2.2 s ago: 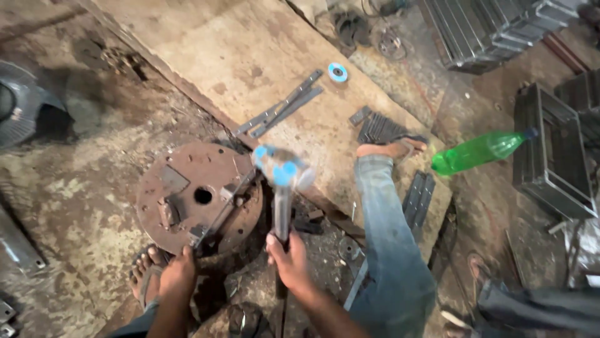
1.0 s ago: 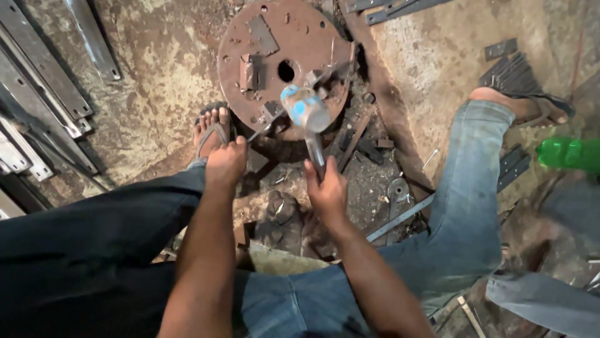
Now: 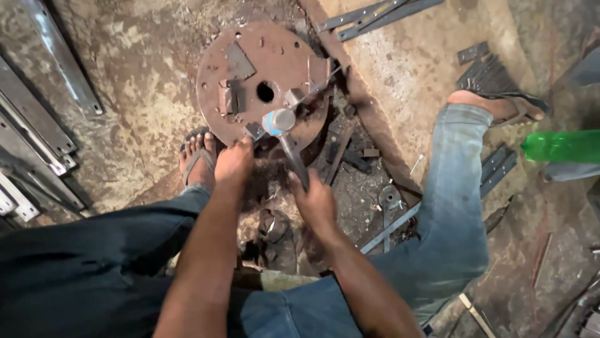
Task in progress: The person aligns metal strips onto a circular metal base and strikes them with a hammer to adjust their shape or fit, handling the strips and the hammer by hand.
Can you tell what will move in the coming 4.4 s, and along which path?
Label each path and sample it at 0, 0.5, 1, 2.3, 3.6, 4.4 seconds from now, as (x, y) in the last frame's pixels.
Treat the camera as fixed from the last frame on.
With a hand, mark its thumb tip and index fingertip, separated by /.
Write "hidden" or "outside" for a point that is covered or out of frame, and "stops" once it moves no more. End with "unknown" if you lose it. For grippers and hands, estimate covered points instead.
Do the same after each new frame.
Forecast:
blue-headed hammer: (292, 155) (303, 152) (353, 140) (424, 152) stops
gray metal strip with holes: (300, 103) (272, 125) (269, 110) (411, 158) (395, 173) (392, 169)
long rusty metal bar: (336, 164) (336, 164) (336, 164) (345, 195) (402, 157) (409, 160)
left hand: (245, 149)/(244, 145) (223, 161)/(218, 155) (231, 160)/(223, 154) (342, 184)/(330, 186) (382, 151)/(382, 142) (389, 152)/(389, 144)
right hand: (292, 177)/(304, 177) (296, 171)/(311, 172) (343, 156)/(350, 165) (417, 158)/(398, 157) (400, 171)/(397, 168) (397, 167)/(396, 166)

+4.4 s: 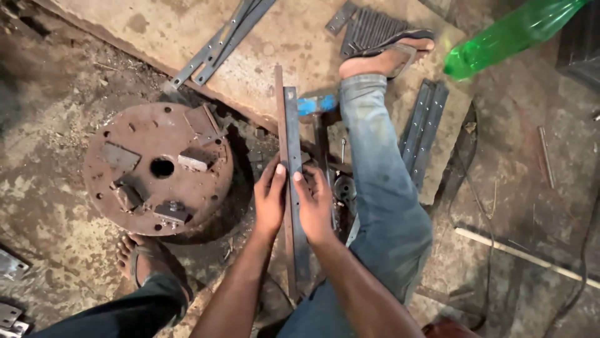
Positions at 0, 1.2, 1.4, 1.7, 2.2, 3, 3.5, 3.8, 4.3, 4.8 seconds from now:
gray metal strip with holes: (296, 178) (299, 175) (299, 176) (300, 176) (318, 159) (296, 171) (297, 170) (298, 175) (300, 169) (296, 165)
long rusty metal bar: (284, 178) (289, 176) (288, 177) (290, 177) (283, 174) (284, 170) (284, 169) (286, 173) (291, 165) (290, 159)
right hand: (297, 176)/(300, 171) (301, 177)/(302, 171) (301, 177)/(301, 170) (301, 177)/(300, 171) (326, 171)/(313, 163) (297, 180)/(300, 162) (297, 181)/(300, 163) (297, 181)/(300, 165) (299, 174)/(299, 157) (296, 179)/(299, 159)

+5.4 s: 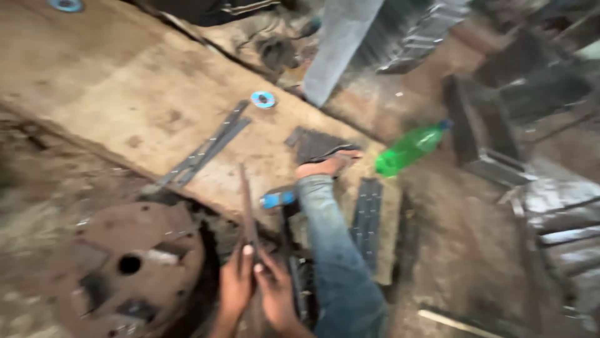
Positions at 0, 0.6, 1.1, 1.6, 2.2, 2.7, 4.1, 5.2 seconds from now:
blue-headed hammer: (286, 233) (286, 233) (286, 233) (286, 233) (286, 233) (281, 235) (265, 211) (271, 220)
gray metal strip with holes: (260, 258) (246, 257) (246, 256) (263, 276) (257, 245) (241, 244) (243, 239) (244, 232)
long rusty metal bar: (250, 246) (241, 247) (242, 248) (223, 301) hidden hidden (199, 283) (199, 283)
left hand: (246, 250)/(245, 239) (235, 248)/(240, 242) (237, 247)/(239, 238) (228, 295)/(217, 286) (247, 268)/(257, 252) (274, 265)/(270, 261) (233, 278)/(237, 290) (241, 243)/(252, 249)
right hand: (256, 268)/(257, 250) (245, 271)/(249, 250) (244, 270)/(248, 249) (259, 266)/(265, 254) (257, 247)/(266, 234) (273, 240)/(286, 237) (262, 224)/(269, 228) (246, 240)/(253, 221)

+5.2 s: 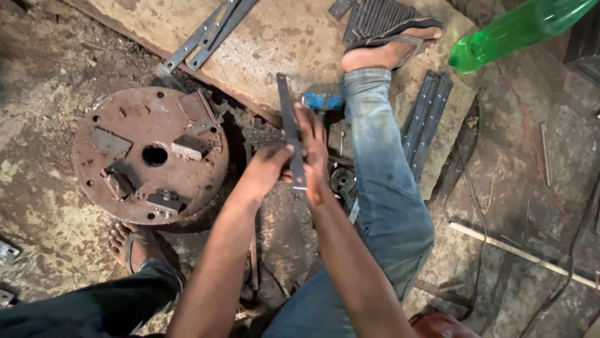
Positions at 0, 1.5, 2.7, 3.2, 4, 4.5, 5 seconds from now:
blue-headed hammer: (324, 117) (319, 134) (295, 100) (312, 125) (314, 125) (311, 123) (296, 116)
gray metal strip with holes: (291, 130) (270, 99) (278, 128) (276, 114) (282, 103) stops
left hand: (287, 143)/(298, 149) (264, 129)/(277, 147) (272, 176)/(277, 188) (270, 163)/(276, 171) (277, 140)/(289, 141) (277, 149)/(287, 157) (276, 148)/(278, 160)
right hand: (292, 139)/(301, 116) (313, 153)/(315, 152) (292, 115)/(293, 138) (309, 139)/(305, 151) (312, 142)/(302, 152) (307, 140)/(299, 158) (292, 137)/(289, 154)

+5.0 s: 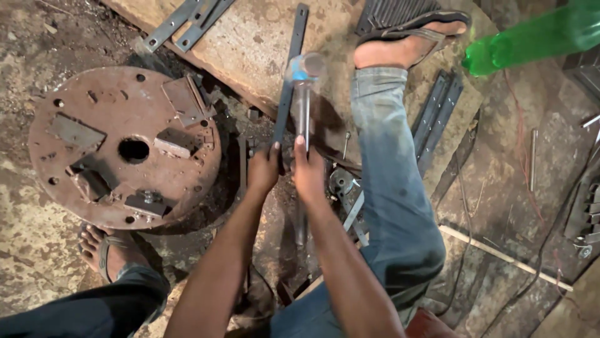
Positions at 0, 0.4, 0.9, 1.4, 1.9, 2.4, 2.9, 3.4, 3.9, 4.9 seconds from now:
blue-headed hammer: (303, 113) (299, 102) (312, 92) (332, 124) (327, 111) (321, 119) (313, 84) (316, 93) (333, 125) (321, 128)
gray metal strip with holes: (288, 89) (284, 96) (285, 122) (291, 111) (312, 92) (296, 93) (289, 97) (289, 115) (290, 99) (353, 99)
left hand: (276, 143)/(277, 155) (275, 155)/(276, 166) (275, 190)/(276, 199) (279, 168)/(289, 178) (307, 144)/(319, 152) (289, 154)/(292, 152) (277, 168)/(276, 171) (278, 182)/(279, 188) (278, 162)/(286, 167) (293, 164)/(299, 181)
right hand: (301, 139)/(293, 155) (298, 128)/(291, 146) (310, 114)/(303, 134) (329, 138)/(319, 157) (316, 136)/(315, 139) (318, 140)/(309, 158) (309, 106)/(302, 127) (314, 107)/(306, 129) (326, 140)/(336, 145) (366, 139)/(358, 136)

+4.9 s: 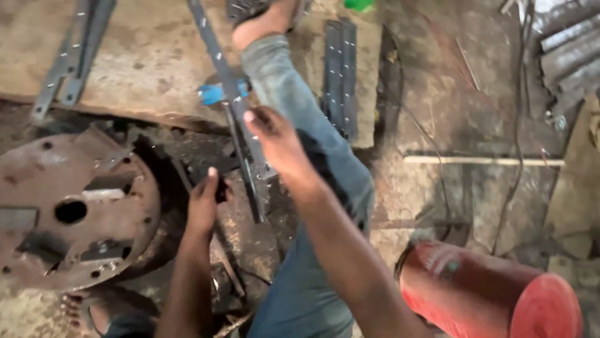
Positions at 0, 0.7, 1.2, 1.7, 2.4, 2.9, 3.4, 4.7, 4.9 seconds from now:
gray metal strip with holes: (232, 89) (323, 67) stops
long rusty metal bar: (214, 237) (214, 237) (214, 237) (214, 237) (214, 237) (214, 237) (196, 219) (183, 177) (176, 174)
gray metal strip with holes: (81, 28) (81, 28) (81, 28) (79, 44) (136, 114) (185, 143) (179, 135) (213, 165) (209, 166)
left hand: (211, 171)/(229, 184) (210, 169)/(218, 176) (86, 88)/(48, 77) (74, 78)/(54, 72) (185, 174)/(185, 171) (222, 212)/(226, 213) (200, 235)/(191, 232) (178, 177)/(170, 156) (173, 176)/(166, 154)
right hand: (251, 118)/(250, 119) (370, 82)/(381, 69) (264, 168)/(257, 138) (253, 175)/(246, 151) (202, 169)/(207, 149) (193, 156)/(195, 153) (182, 176)/(180, 161) (198, 163)/(201, 166) (195, 165)/(200, 168)

